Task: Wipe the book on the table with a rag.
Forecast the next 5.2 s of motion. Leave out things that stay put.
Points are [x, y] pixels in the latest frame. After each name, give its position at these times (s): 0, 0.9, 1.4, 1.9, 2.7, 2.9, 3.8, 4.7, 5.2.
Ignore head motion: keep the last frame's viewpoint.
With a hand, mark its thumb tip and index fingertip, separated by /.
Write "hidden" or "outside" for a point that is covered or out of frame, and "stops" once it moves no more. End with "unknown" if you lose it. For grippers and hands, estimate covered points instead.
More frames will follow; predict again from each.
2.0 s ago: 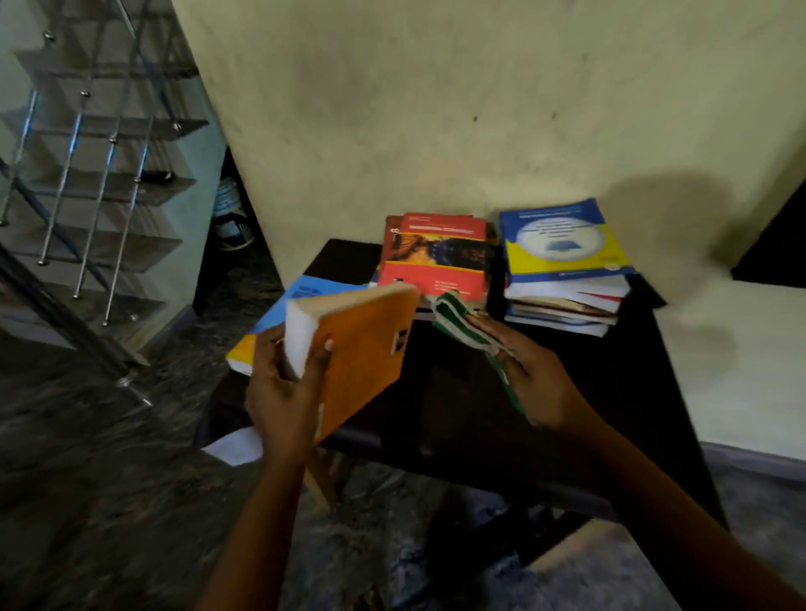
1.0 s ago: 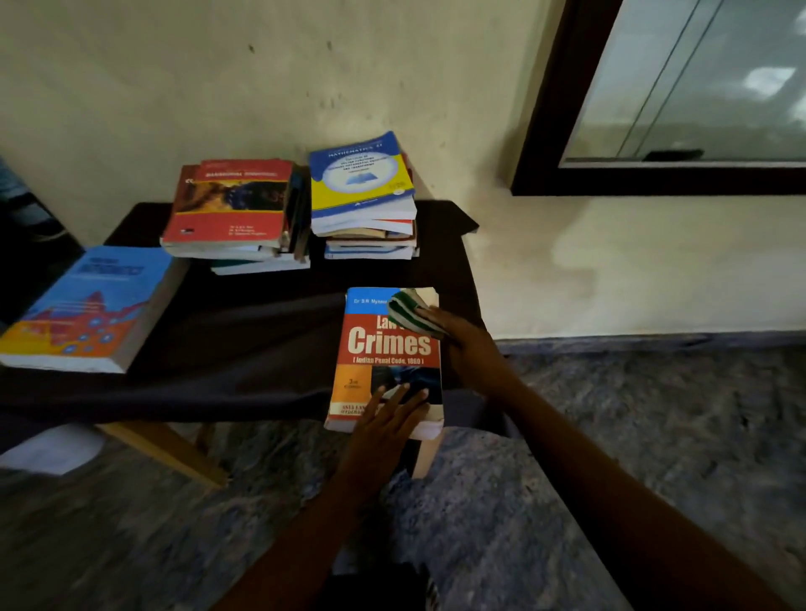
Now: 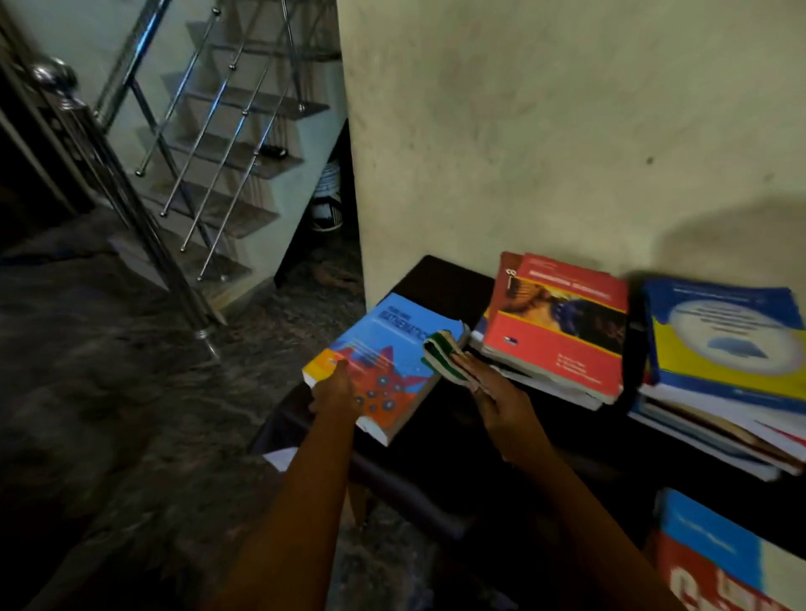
green and white striped rag: [446, 358] [356, 317] [421, 313] [357, 390] [464, 372] [439, 388] [291, 402] [354, 427] [411, 453]
blue and orange Plus One Mathematics book: [384, 363] [398, 373] [386, 374] [395, 364] [358, 360] [360, 390] [365, 394] [358, 405] [348, 407]
left hand: [341, 358]/[344, 375] [315, 374]/[332, 377] [307, 372]/[331, 377] [340, 369]/[331, 377] [357, 414]/[375, 388] [342, 470]/[372, 443] [292, 442]/[306, 442] [293, 434]/[329, 447] [325, 431]/[333, 437]
right hand: [469, 383]/[452, 356] [361, 348]/[346, 323] [438, 339]/[431, 314] [367, 421]/[359, 395] [475, 416]/[472, 374] [453, 425]/[445, 386] [295, 449]/[274, 422] [354, 480]/[345, 445] [434, 509]/[430, 453]

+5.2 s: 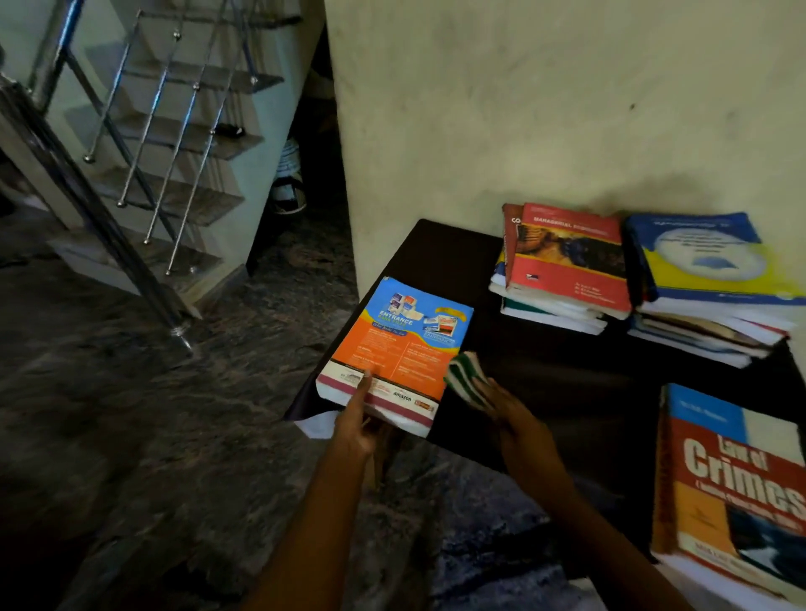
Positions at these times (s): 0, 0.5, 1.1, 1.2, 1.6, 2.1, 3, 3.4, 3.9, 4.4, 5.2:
green and white striped rag: [467, 380] [553, 401] outside outside outside outside [660, 288] [604, 257] [600, 249] [570, 228] [356, 300]
blue and orange Plus One Mathematics book: [398, 353] [388, 337] [620, 362] [698, 364] [684, 458] [671, 455] [746, 470] stops
red Managerial Economics book: [570, 256] [570, 256] [570, 256] [570, 256] [570, 256] [570, 256] [566, 256] [530, 266] [534, 251] [528, 249] [354, 350]
left hand: [382, 376]/[390, 381] [359, 346]/[339, 333] [670, 404]/[617, 333] [796, 422]/[722, 339] [781, 591]/outside outside [533, 281]/[493, 283] [488, 281]/[485, 284] [503, 254]/[497, 264] [479, 239]/[482, 229] [316, 383]/[315, 368]
right hand: [497, 421]/[484, 378] [568, 457]/[567, 396] outside outside outside outside [671, 293]/[675, 263] [611, 257]/[610, 222] [608, 248]/[601, 224] [578, 231]/[572, 205] [367, 311]/[355, 297]

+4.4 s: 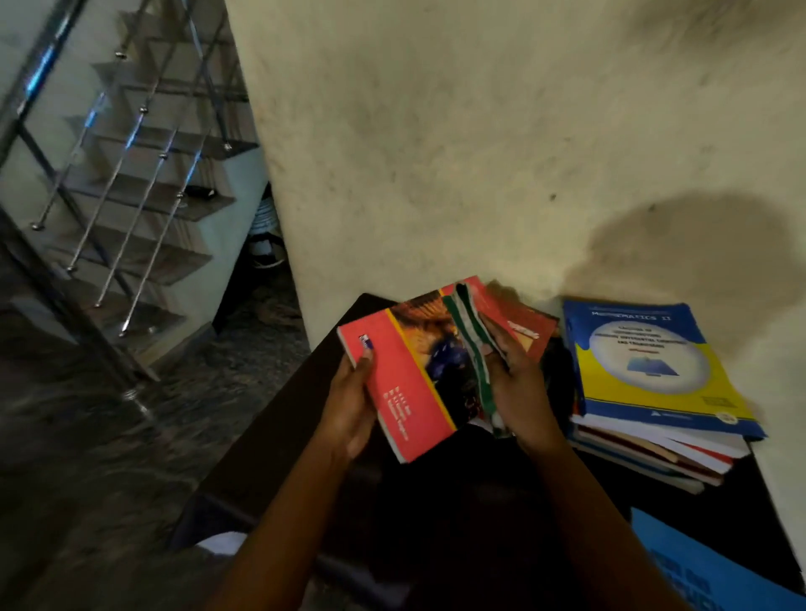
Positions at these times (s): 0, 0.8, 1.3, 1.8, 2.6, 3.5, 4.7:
green and white striped rag: [475, 340] [263, 396] [172, 468] [306, 420] [328, 409] [315, 381] [228, 474]
red Managerial Economics book: [424, 365] [248, 471] [243, 458] [240, 467] [241, 363] [287, 445] [287, 431]
left hand: [374, 349]/[381, 335] [196, 504]/[196, 485] [135, 490]/[179, 477] [154, 468]/[198, 467] [187, 378]/[194, 362] [219, 447]/[217, 443] [201, 433]/[216, 439]
right hand: [482, 345]/[477, 313] [271, 412]/[266, 391] [162, 513]/[156, 480] [298, 459]/[310, 434] [331, 428]/[338, 392] [302, 403]/[317, 378] [220, 520]/[220, 476]

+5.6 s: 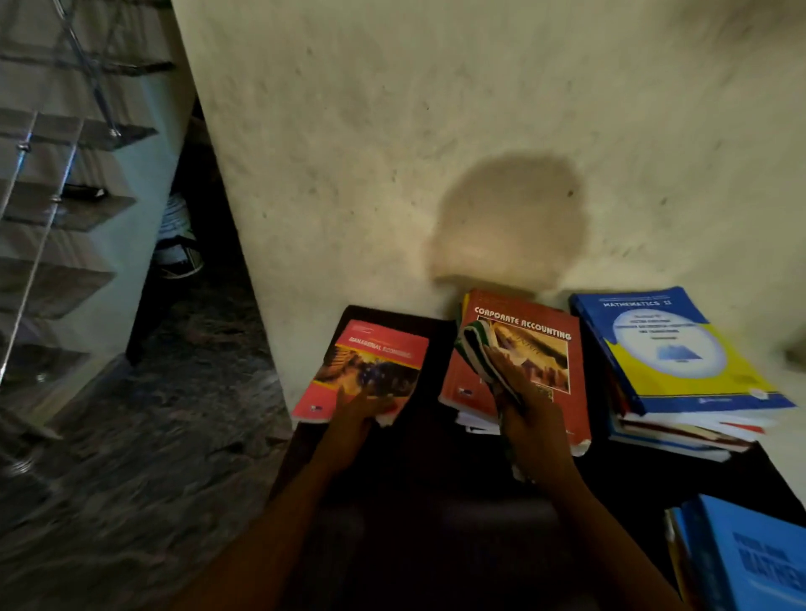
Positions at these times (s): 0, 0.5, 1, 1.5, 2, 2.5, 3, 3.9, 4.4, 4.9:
green and white striped rag: [482, 355] [500, 356] [488, 413] [378, 454] [329, 499] [397, 513] outside [495, 499] [430, 501] [338, 424]
red Managerial Economics book: [365, 373] [355, 399] stops
dark red Corporate Accounting book: [523, 365] [517, 362] [438, 440] [377, 598] [375, 595] [367, 586] [374, 590] [305, 497] [319, 522] [318, 513]
left hand: [382, 412]/[395, 404] [463, 375]/[463, 389] [365, 451]/[373, 437] [283, 578]/[298, 576] [249, 584]/[274, 591] [261, 605]/[274, 589] outside [285, 503]/[290, 464] outside/[288, 577] [222, 539]/[233, 527]
right hand: [498, 391]/[494, 345] [525, 391]/[522, 347] [507, 452]/[494, 409] [394, 484]/[385, 437] [320, 560]/[319, 505] [413, 559]/[411, 499] outside [508, 554]/[508, 487] [452, 544]/[440, 485] [350, 438]/[337, 407]

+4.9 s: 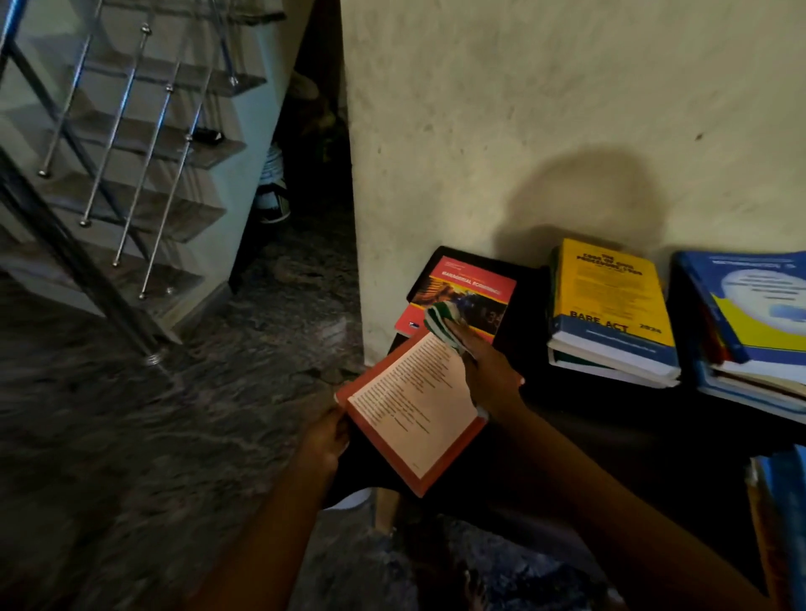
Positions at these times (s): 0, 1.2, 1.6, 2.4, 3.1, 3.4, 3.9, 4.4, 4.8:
green and white striped rag: [447, 328] [428, 412] [445, 408] [597, 296] [642, 345] [690, 367] [657, 384] [526, 395] [458, 371]
dark red Corporate Accounting book: [419, 401] [430, 402] [428, 397] [487, 236] [469, 294] stops
yellow Code of Civil Procedure book: [613, 306] [613, 306] [613, 306] [613, 306] [613, 306] [604, 299] [519, 358] [441, 440] [445, 446]
left hand: [346, 403]/[352, 398] [347, 412]/[356, 408] [361, 379]/[374, 381] [493, 241]/[501, 230] [546, 285]/[539, 288] [592, 313]/[559, 301] [480, 353]/[485, 347] [389, 424]/[394, 423] [362, 442]/[370, 440]
right hand: [457, 340]/[447, 315] [418, 474]/[414, 424] [467, 433]/[455, 400] [603, 317]/[606, 281] [656, 314]/[637, 314] [744, 339]/[665, 334] [680, 361]/[675, 340] [530, 372]/[530, 356] [450, 394]/[458, 366]

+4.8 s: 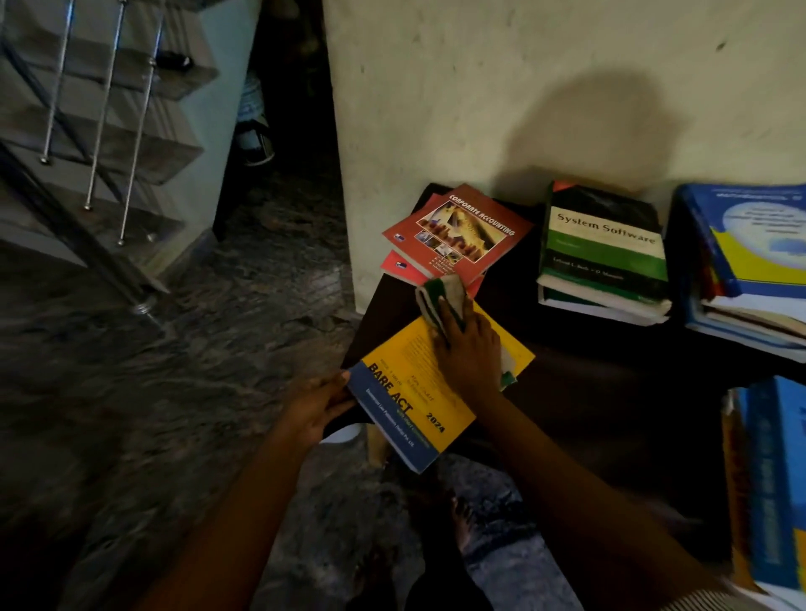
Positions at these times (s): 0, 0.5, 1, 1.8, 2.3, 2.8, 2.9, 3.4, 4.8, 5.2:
green and white striped rag: [445, 309] [372, 390] [486, 378] [578, 369] [645, 375] [536, 331] [514, 310] [446, 378] [607, 394] [634, 260]
yellow Code of Civil Procedure book: [431, 382] [440, 362] [435, 376] [480, 367] [505, 388] [492, 409] [488, 405] [491, 392] [496, 382] [456, 190]
left hand: [348, 378]/[356, 376] [327, 368]/[344, 374] [350, 375]/[357, 375] [440, 334]/[426, 329] [520, 443]/[553, 440] [483, 466]/[450, 428] [450, 436]/[429, 424] [415, 438]/[431, 435] [454, 389]/[456, 381] [434, 204]/[418, 192]
right hand: [436, 331]/[445, 304] [391, 430]/[375, 386] [485, 429]/[476, 379] [608, 444]/[595, 362] [680, 451]/[663, 373] [565, 367]/[536, 330] [543, 344]/[516, 311] [460, 439]/[440, 392] [633, 436]/[600, 383] [644, 300]/[638, 243]

